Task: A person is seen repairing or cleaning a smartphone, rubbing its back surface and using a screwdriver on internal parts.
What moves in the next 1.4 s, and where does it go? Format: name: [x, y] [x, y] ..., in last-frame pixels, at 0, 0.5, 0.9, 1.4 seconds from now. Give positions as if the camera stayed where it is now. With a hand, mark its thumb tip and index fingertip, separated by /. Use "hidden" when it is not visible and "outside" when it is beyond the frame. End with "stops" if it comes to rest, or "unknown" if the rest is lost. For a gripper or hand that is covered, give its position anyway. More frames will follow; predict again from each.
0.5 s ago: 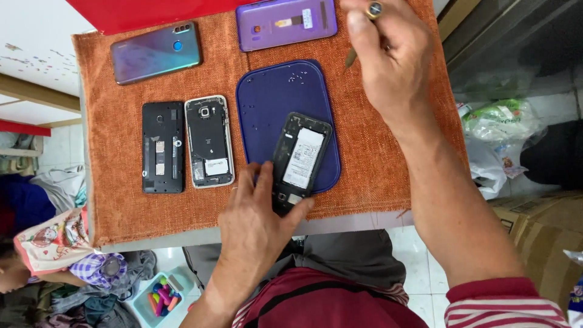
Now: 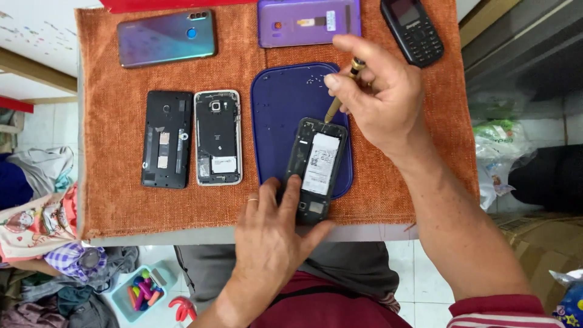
opened black smartphone with white battery: [317, 170] [317, 166] [314, 152] [312, 147]
left hand: [335, 224]/[294, 178] [348, 216]/[300, 182] [329, 203]/[303, 177] [304, 189]/[298, 174]
right hand: [330, 78]/[339, 39] [337, 76]/[341, 55] [334, 74]/[340, 51] [338, 68]/[345, 45]

